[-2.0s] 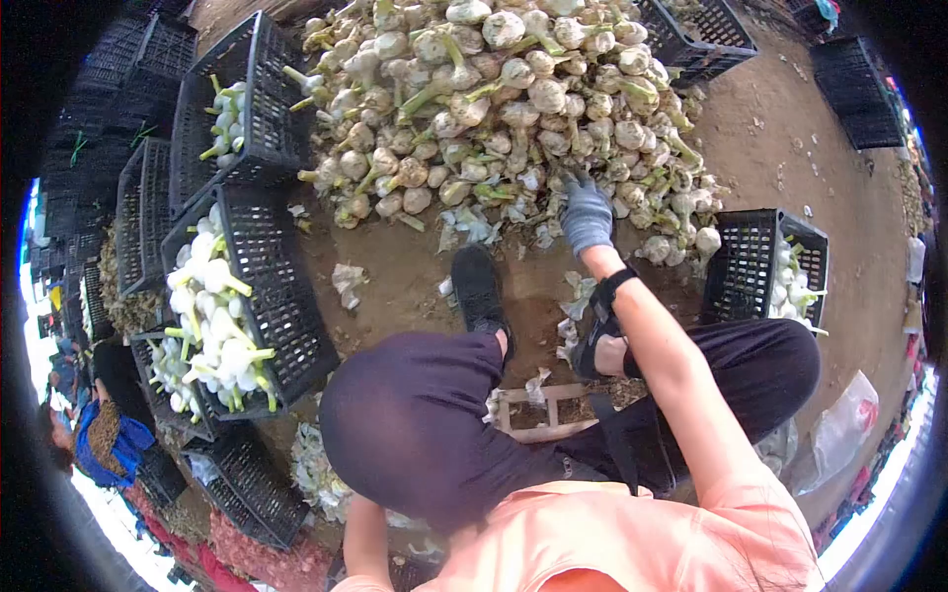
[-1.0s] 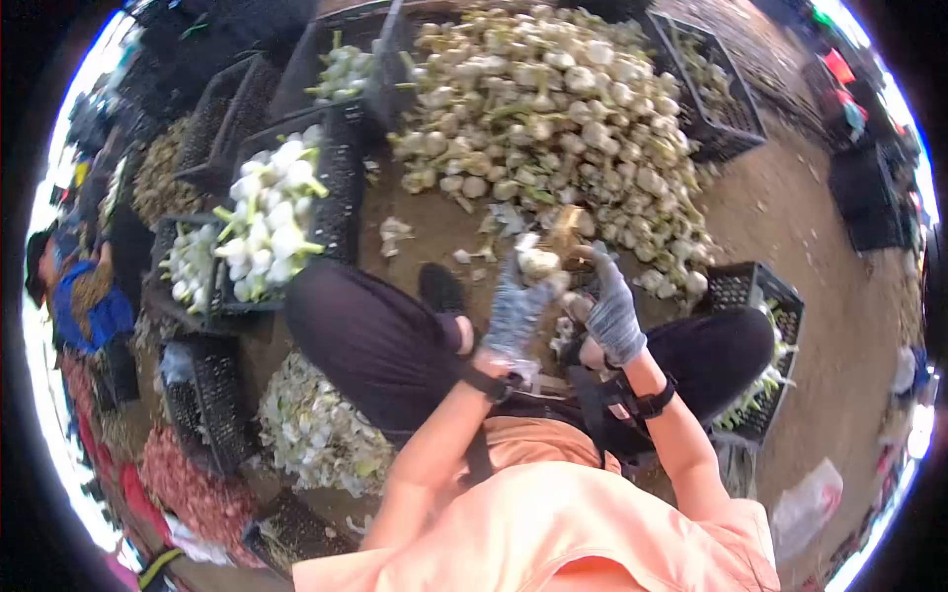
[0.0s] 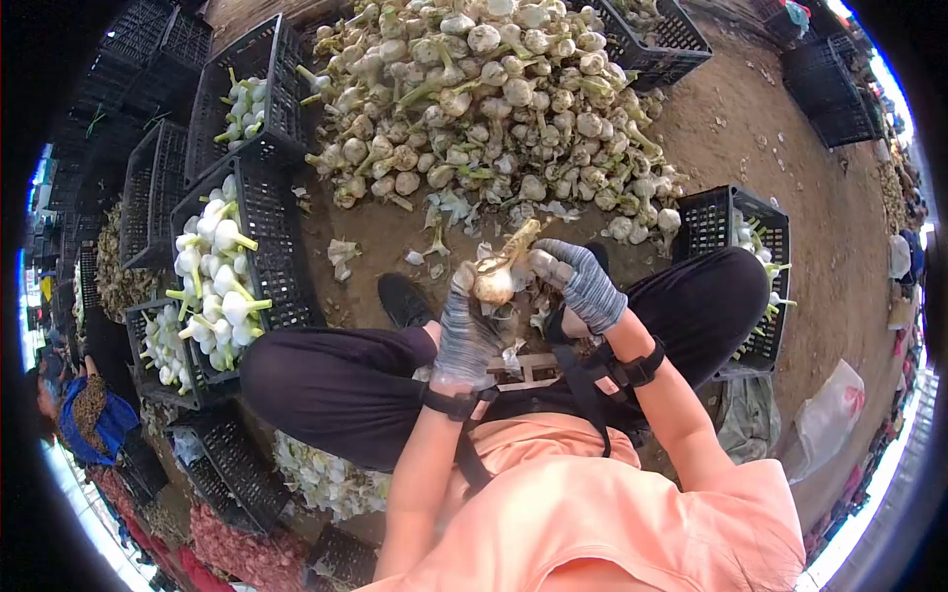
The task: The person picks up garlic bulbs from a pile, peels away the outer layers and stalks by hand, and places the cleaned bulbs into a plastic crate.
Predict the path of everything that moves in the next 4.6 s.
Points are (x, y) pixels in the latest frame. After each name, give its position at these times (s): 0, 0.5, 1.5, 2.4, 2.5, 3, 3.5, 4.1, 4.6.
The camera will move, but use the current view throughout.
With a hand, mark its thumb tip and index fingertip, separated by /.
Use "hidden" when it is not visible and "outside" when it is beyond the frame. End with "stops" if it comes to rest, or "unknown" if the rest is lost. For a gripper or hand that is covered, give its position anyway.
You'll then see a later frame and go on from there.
garlic bulb with stalk: (495, 281) (502, 283) (496, 256) (480, 259) (482, 252) (406, 228) (223, 73) hidden hidden
garlic bulb with stalk: hidden hidden hidden hidden hidden hidden hidden (505, 176) (529, 179)
left hand: (459, 261)/(501, 257) (475, 259)/(524, 270) (480, 249)/(479, 232) (465, 243)/(464, 239) (460, 244)/(463, 236) (387, 230)/(400, 216) (241, 141)/(252, 130) (490, 231)/(469, 198) (492, 237)/(471, 194)
right hand: (529, 263)/(522, 256) (531, 272)/(527, 266) (515, 274)/(509, 244) (512, 267)/(501, 233) (548, 215)/(515, 218) (507, 306)/(510, 283) (483, 180)/(484, 166) (520, 185)/(517, 184) (490, 205)/(485, 198)

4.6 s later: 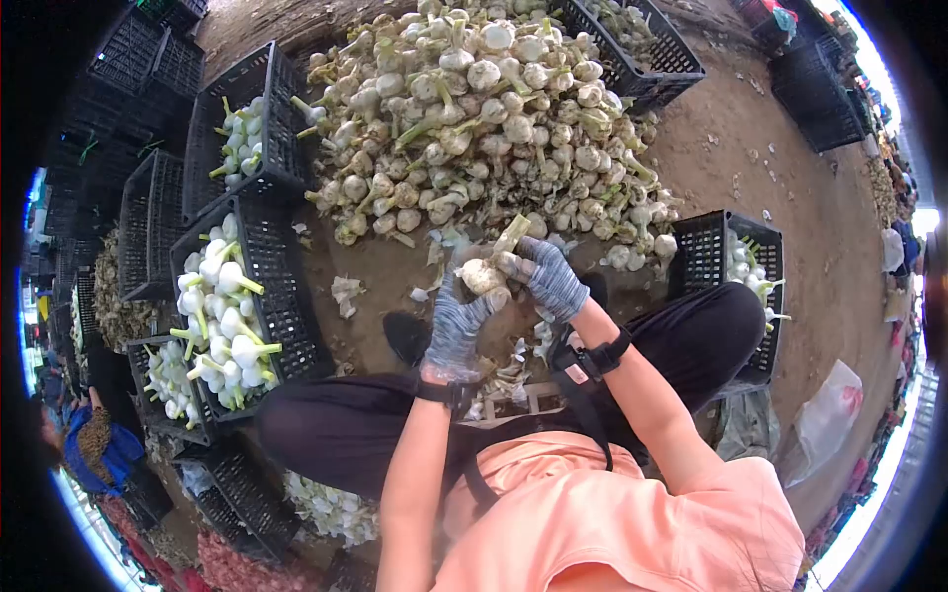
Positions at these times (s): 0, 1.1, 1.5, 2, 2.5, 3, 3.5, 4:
garlic bulb with stalk: (480, 275) (481, 305) (495, 283) (484, 313) (492, 310) (493, 310) (445, 278) (229, 142)
left hand: (505, 295)/(481, 250) (447, 264)/(477, 292) (490, 300)/(482, 278) (450, 304)/(459, 286) (482, 296)/(485, 286) (472, 299)/(474, 290) (429, 285)/(437, 275) (198, 187)/(218, 179)
right hand: (501, 260)/(493, 250) (510, 334)/(509, 322) (521, 315)/(514, 302) (528, 285)/(516, 287) (502, 303)/(507, 286) (524, 290)/(518, 272) (523, 335)/(518, 313) (516, 249)/(512, 237)

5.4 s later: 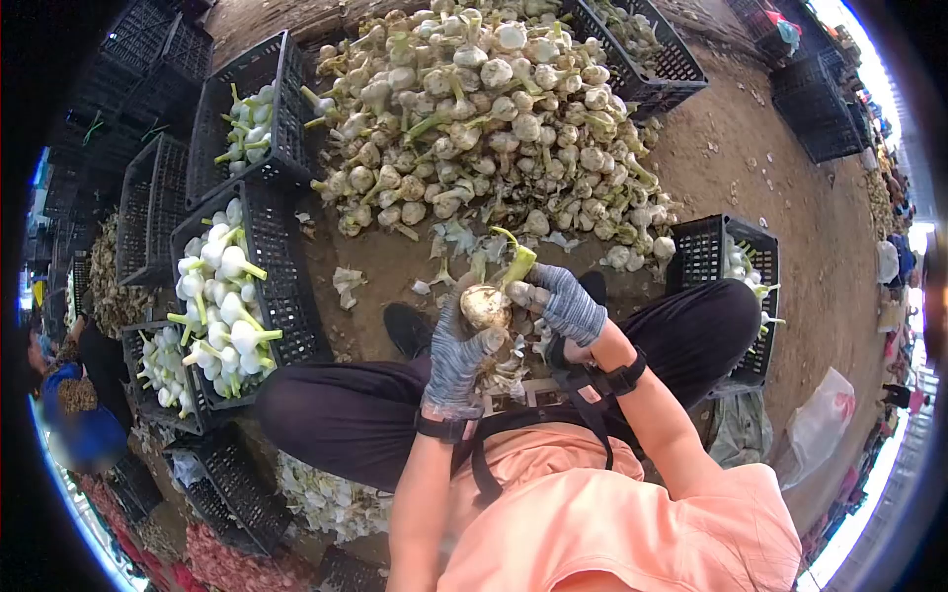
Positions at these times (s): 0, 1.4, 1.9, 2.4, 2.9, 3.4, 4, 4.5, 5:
garlic bulb with stalk: (484, 306) (517, 330) (462, 280) (458, 278) (466, 280) (392, 232) hidden hidden hidden
garlic bulb with stalk: (536, 222) (536, 222) (536, 222) (536, 222) (536, 222) (536, 222) (515, 245) (493, 270) (473, 289)
left hand: (500, 332)/(475, 276) (502, 335)/(498, 323) (437, 286)/(446, 277) (438, 285)/(448, 280) (437, 268)/(452, 278) (360, 232)/(377, 228) (382, 197)/(390, 198) (522, 283)/(485, 239) (448, 285)/(480, 277)
right hand: (513, 289)/(503, 281) (522, 298)/(515, 276) (551, 328)/(534, 314) (476, 272)/(483, 253) (482, 282)/(479, 257) (512, 269)/(509, 254) (543, 237)/(540, 227) (512, 236)/(517, 246) (512, 271)/(502, 265)

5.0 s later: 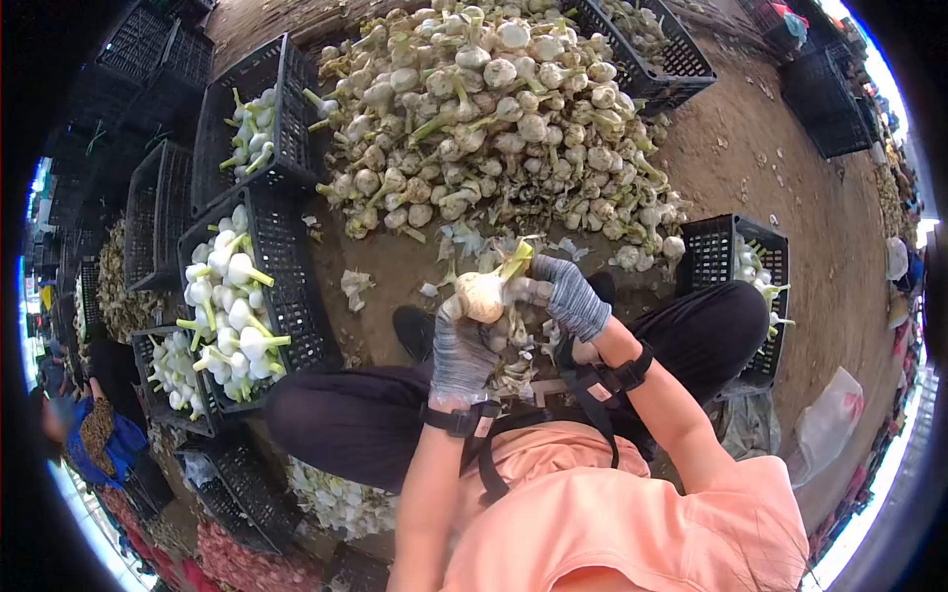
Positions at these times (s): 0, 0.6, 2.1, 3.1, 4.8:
garlic bulb with stalk: (480, 295) (483, 304) (457, 285) hidden hidden
garlic bulb with stalk: hidden hidden hidden (507, 195) (491, 291)
left hand: (452, 297)/(485, 286) (451, 276)/(483, 285) (429, 282)/(446, 270) (496, 238)/(475, 218) (491, 307)/(475, 272)
right hand: (517, 281)/(507, 273) (518, 320)/(515, 299) (550, 331)/(535, 311) (515, 203)/(525, 176) (527, 319)/(521, 298)

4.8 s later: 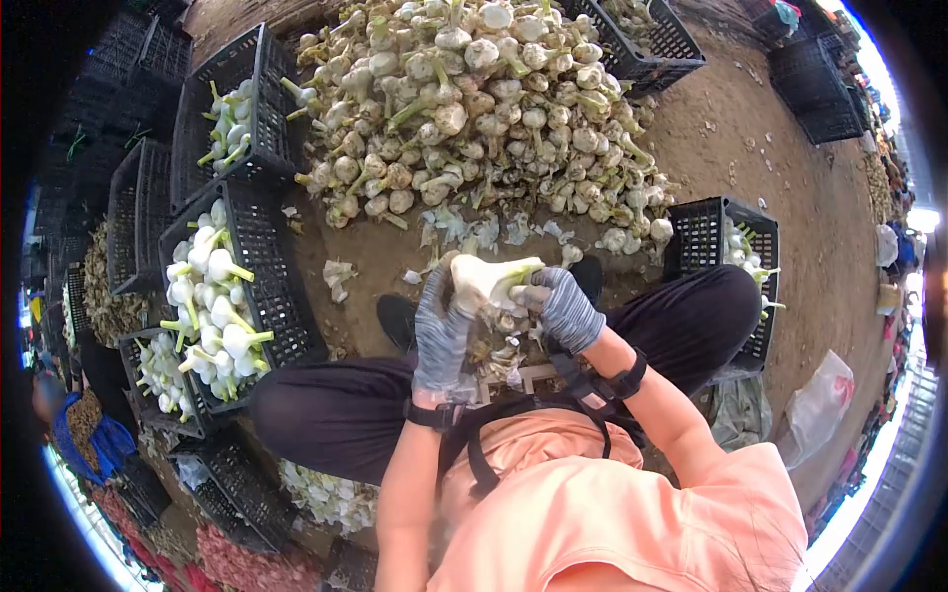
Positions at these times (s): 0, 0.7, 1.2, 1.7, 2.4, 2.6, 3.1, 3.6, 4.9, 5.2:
garlic bulb with stalk: (474, 278) (490, 267) (464, 262) (464, 258) (471, 267) (463, 260) (211, 145) hidden hidden hidden
garlic bulb with stalk: (572, 255) (572, 255) (572, 255) (572, 255) (572, 255) (572, 255) (538, 248) (505, 243) (479, 297) (494, 290)
left hand: (475, 295)/(457, 258) (492, 291)/(477, 270) (435, 278)/(445, 261) (433, 268)/(445, 262) (438, 269)/(446, 262) (429, 263)/(445, 257) (197, 178)/(207, 169) (508, 264)/(479, 224) (462, 282)/(500, 295) (498, 294)/(480, 271)
right hand: (513, 306)/(505, 284) (527, 289)/(516, 265) (534, 263)/(519, 275) (506, 285)/(508, 269) (512, 249)/(511, 242) (508, 297)/(500, 276) (567, 255)/(563, 246) (518, 245)/(510, 234) (516, 304)/(509, 288) (523, 287)/(521, 269)

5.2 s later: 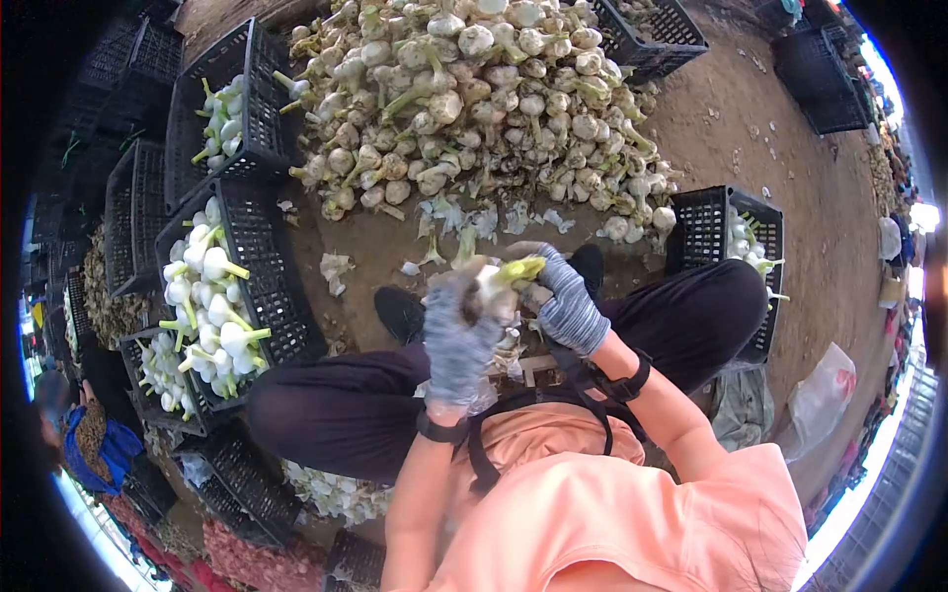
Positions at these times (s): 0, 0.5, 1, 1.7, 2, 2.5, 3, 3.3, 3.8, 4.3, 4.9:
garlic bulb with stalk: (489, 286) (514, 305) (455, 261) (468, 265) (475, 277) (476, 287) (478, 286) (477, 267) (401, 250) (168, 94) hidden
left hand: (493, 290)/(475, 266) (498, 317)/(493, 305) (424, 269)/(436, 260) (444, 264)/(442, 264) (457, 264)/(447, 263) (463, 270)/(453, 273) (463, 275)/(452, 272) (461, 275)/(452, 271) (376, 253)/(394, 245) (251, 171)/(265, 163) (405, 214)/(409, 209)
right hand: (520, 282)/(518, 262) (529, 251)/(526, 236) (551, 276)/(536, 248) (498, 257)/(498, 245) (482, 278)/(490, 254) (496, 270)/(493, 269) (500, 274)/(496, 270) (511, 268)/(510, 256) (484, 241)/(488, 236) (427, 90)/(455, 69) (430, 83)/(443, 76)

